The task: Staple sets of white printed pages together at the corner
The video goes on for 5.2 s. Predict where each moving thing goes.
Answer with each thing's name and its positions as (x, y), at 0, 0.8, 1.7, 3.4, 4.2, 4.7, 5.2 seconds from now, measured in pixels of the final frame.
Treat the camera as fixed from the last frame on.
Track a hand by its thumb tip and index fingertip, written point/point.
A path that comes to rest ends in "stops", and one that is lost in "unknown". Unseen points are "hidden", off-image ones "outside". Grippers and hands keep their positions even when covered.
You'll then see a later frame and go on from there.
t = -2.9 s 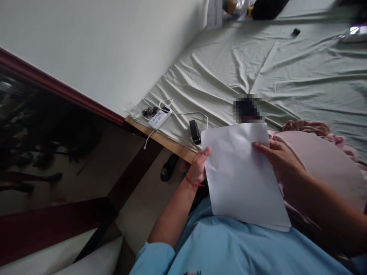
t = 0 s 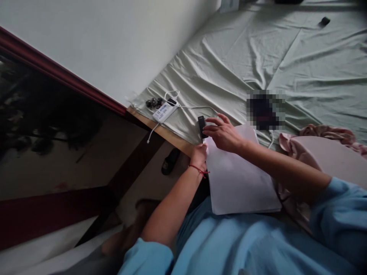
stack of white printed pages: (240, 173) (241, 180) (242, 157) (248, 158) (247, 149) stops
left hand: (209, 143)/(210, 146) (215, 149)/(212, 151) (225, 159)/(223, 158) unknown
right hand: (211, 133)/(202, 135) (257, 127)/(254, 117) (266, 149)/(261, 151) (275, 146)/(270, 154) (277, 143)/(273, 148) (277, 142)/(274, 148) (272, 144)/(274, 146)

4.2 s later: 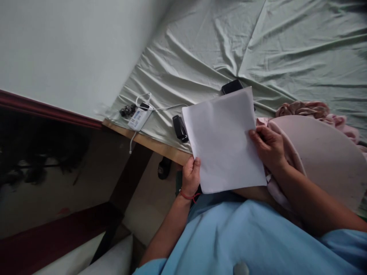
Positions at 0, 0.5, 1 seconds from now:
left hand: (198, 159)/(202, 158) (198, 156)/(201, 164) (198, 154)/(196, 166)

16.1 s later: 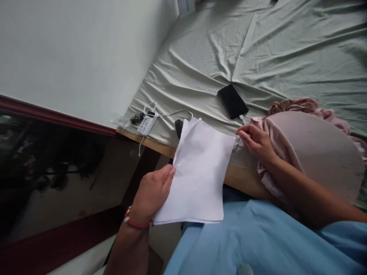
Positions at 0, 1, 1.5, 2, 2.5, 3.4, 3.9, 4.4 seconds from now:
stack of white printed pages: (198, 173) (225, 151) (223, 150) (224, 154) (224, 157) (226, 169) (225, 168) (220, 168)
left hand: (174, 170)/(171, 181) (196, 160)/(201, 161) (192, 150)/(196, 147) unknown
right hand: (238, 132)/(238, 134) (238, 133)/(233, 136) (235, 135)/(232, 141) unknown

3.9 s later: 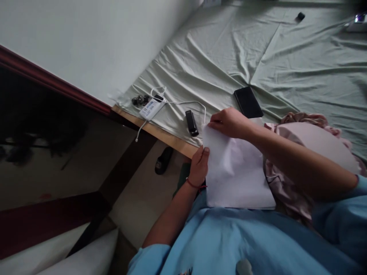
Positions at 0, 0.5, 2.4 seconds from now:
stack of white printed pages: (237, 167) (229, 167) (228, 159)
left hand: (209, 147)/(213, 148) (194, 139)/(195, 144) (195, 141)/(196, 142)
right hand: (210, 124)/(212, 128) (201, 127)/(202, 131) unknown

